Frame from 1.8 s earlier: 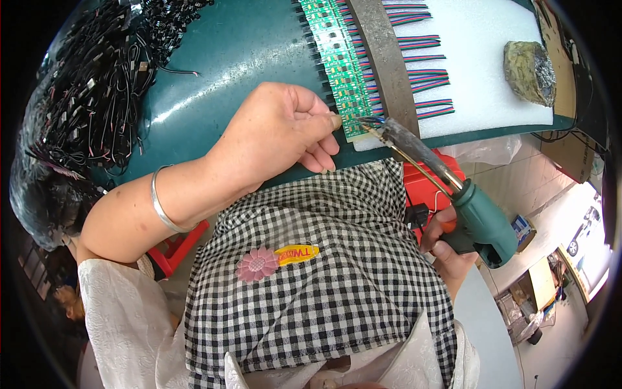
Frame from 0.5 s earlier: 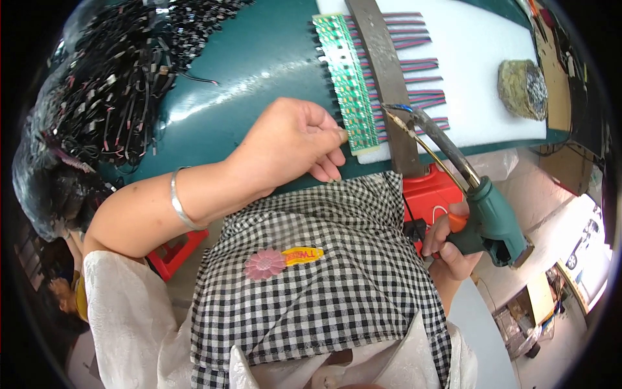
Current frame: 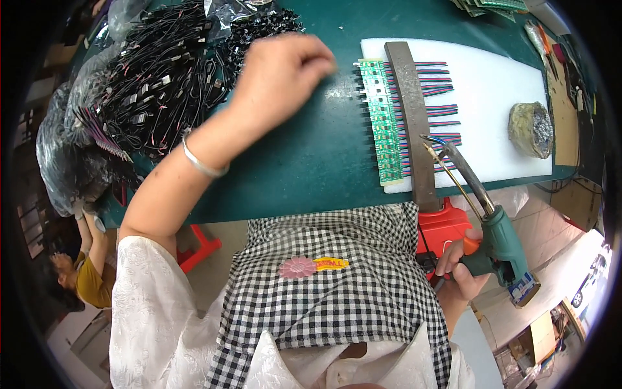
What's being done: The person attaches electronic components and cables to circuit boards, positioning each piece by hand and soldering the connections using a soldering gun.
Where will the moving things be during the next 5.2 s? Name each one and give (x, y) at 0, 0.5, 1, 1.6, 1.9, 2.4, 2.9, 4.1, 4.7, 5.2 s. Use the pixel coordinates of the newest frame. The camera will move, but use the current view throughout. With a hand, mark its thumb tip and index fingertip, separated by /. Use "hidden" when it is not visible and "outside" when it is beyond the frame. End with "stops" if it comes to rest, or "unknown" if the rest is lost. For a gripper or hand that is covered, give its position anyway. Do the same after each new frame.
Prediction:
green soldering gun: (498, 231) (496, 220) (463, 171) (458, 201) (452, 200) (482, 249) (470, 253) (465, 248) stops
small black electronic component: hidden hidden (397, 221) (398, 226) (390, 206) (376, 177) stops
left hand: (330, 69)/(329, 64) (303, 37)/(296, 35) (396, 206)/(392, 194) (392, 224)/(393, 227) (381, 207)/(380, 213) (374, 173)/(369, 183) stops
right hand: (459, 266)/(473, 224) (457, 258)/(469, 215) (393, 230)/(433, 170) (393, 228)/(427, 183) (389, 230)/(407, 199) (433, 276)/(455, 232) (434, 281)/(447, 248) (431, 277)/(443, 251) (429, 274)/(439, 254) (429, 276)/(442, 249)

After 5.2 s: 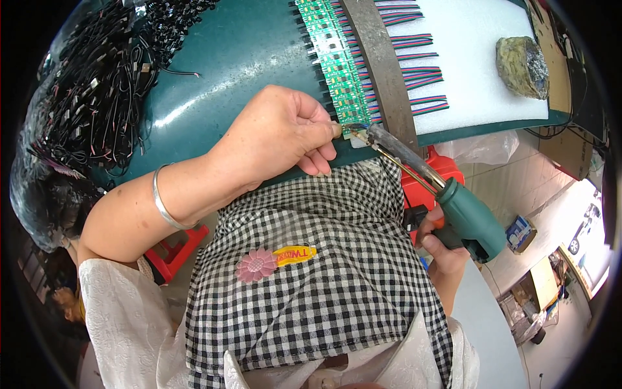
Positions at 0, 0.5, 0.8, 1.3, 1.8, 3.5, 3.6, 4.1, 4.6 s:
green soldering gun: (461, 204) (461, 212) (482, 209) (561, 193) (566, 183) (501, 75) (497, 77) (492, 107) (462, 110)
black USB cable: hidden hidden hidden hidden hidden (334, 118) (340, 128) (374, 163) (368, 164)
right hand: (422, 240)/(434, 208) (424, 244)/(440, 210) (442, 249)/(452, 205) (529, 217)/(537, 175) (542, 191)/(545, 163) (390, 145)/(438, 82) (386, 146)/(436, 80) (406, 160)/(438, 125) (391, 172)/(426, 137)

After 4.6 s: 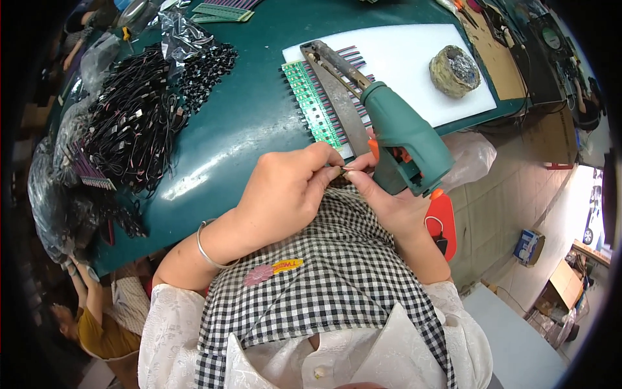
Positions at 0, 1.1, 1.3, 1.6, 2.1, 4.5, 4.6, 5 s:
green soldering gun: (394, 117) (454, 203) (451, 207) (446, 210) (440, 207) (443, 204) (443, 207) (456, 203)
black USB cable: (336, 169) (307, 157) (308, 159) (312, 163) (314, 164) hidden (318, 163) (317, 163)
left hand: (334, 171)/(333, 165) (319, 151)/(312, 152) stops
right hand: (355, 174)/(372, 141) (427, 242)/(433, 206) (424, 246)/(428, 214) (418, 248)/(425, 217) (411, 244)/(423, 215) (414, 241)/(427, 217) (413, 243)/(427, 218) (425, 243)/(434, 210)

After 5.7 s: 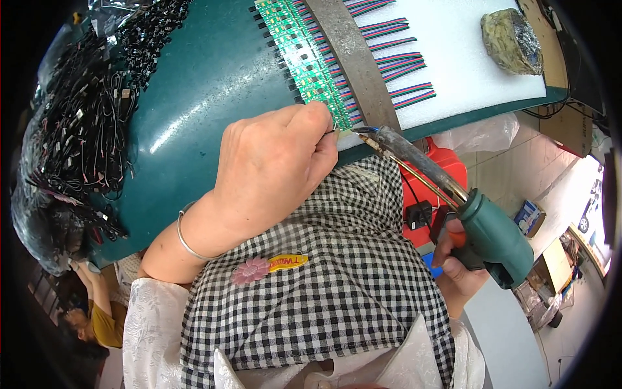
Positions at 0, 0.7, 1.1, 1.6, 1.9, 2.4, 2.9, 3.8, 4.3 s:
green soldering gun: (484, 220) (476, 212) (491, 210) (499, 206) (502, 207) (508, 204) (508, 196) (502, 189) (498, 180)
black USB cable: (328, 134) (314, 136) (316, 137) (314, 137) (316, 137) (261, 156) (233, 135) stops
bunch of black USB cables: hidden hidden hidden hidden hidden hidden (102, 108) (84, 100) (103, 120)
left hand: (325, 131)/(321, 131) (322, 131)/(315, 133) (322, 131)/(315, 133) (322, 135)/(313, 134) (324, 136)/(315, 135) (275, 154)/(272, 121) (140, 105)/(102, 92) (101, 104)/(78, 72) (92, 112)/(94, 98)
right hand: (446, 265)/(459, 216) (437, 256)/(452, 216) (449, 260)/(458, 210) (456, 258)/(468, 201) (459, 257)/(471, 200) (462, 254)/(474, 197) (461, 247)/(476, 186) (460, 241)/(472, 182) (457, 235)/(469, 176)

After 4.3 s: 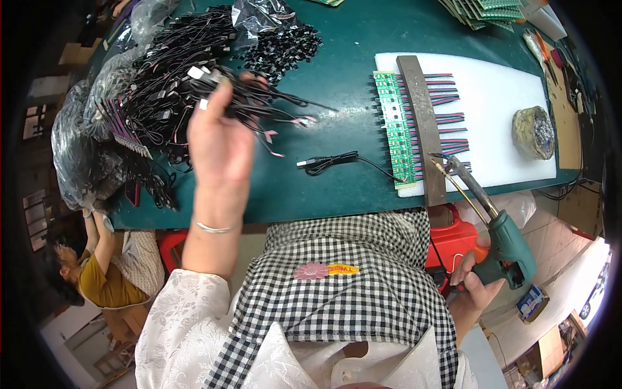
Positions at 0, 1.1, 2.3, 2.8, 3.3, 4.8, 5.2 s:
green soldering gun: (506, 236) (512, 240) (493, 168) (495, 168) (497, 171) (492, 257) (485, 248)
bunch of black USB cables: (241, 97) (301, 105) stops
black USB cable: hidden (291, 117) (405, 206) (401, 203) (397, 212) (385, 170) (385, 169)
left hand: (225, 85)/(226, 74) (282, 116)/(281, 106) (420, 211)/(420, 211) (419, 208)/(417, 206) (418, 214)/(419, 209) (392, 165)/(388, 166) (391, 169)/(385, 167)
right hand: (471, 274)/(485, 234) (474, 277)/(489, 234) (433, 216)/(461, 176) (437, 212)/(465, 173) (438, 215)/(466, 177) (455, 288)/(470, 257) (449, 282)/(465, 255)

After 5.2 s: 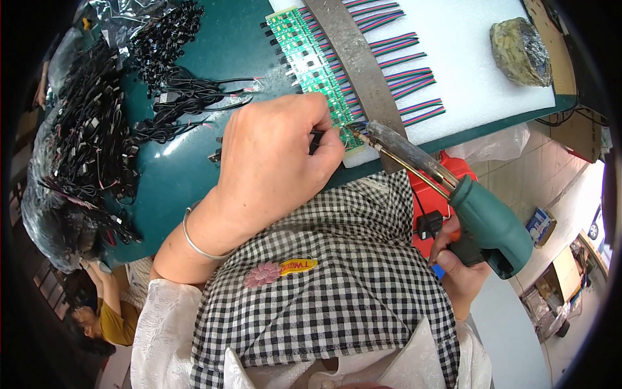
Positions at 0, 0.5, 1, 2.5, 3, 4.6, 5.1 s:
green soldering gun: (479, 207) (500, 204) (497, 202) (484, 212) (508, 212) (522, 191) (497, 81)
black USB cable: (317, 137) (315, 134) (320, 136) (325, 137) (326, 138) (265, 189) hidden
black USB cable: hidden hidden hidden hidden hidden (197, 51) (384, 162)
left hand: (325, 133)/(314, 135) (321, 128)/(314, 131) (323, 127)/(318, 128) (329, 133)/(320, 134) (330, 131)/(320, 130) (223, 44)/(221, 46) (353, 166)/(368, 161)
right hand: (437, 256)/(455, 216) (457, 256)/(469, 211) (453, 254)/(468, 211) (444, 259)/(467, 221) (464, 261)/(477, 217) (470, 253)/(488, 190) (391, 177)/(448, 96)

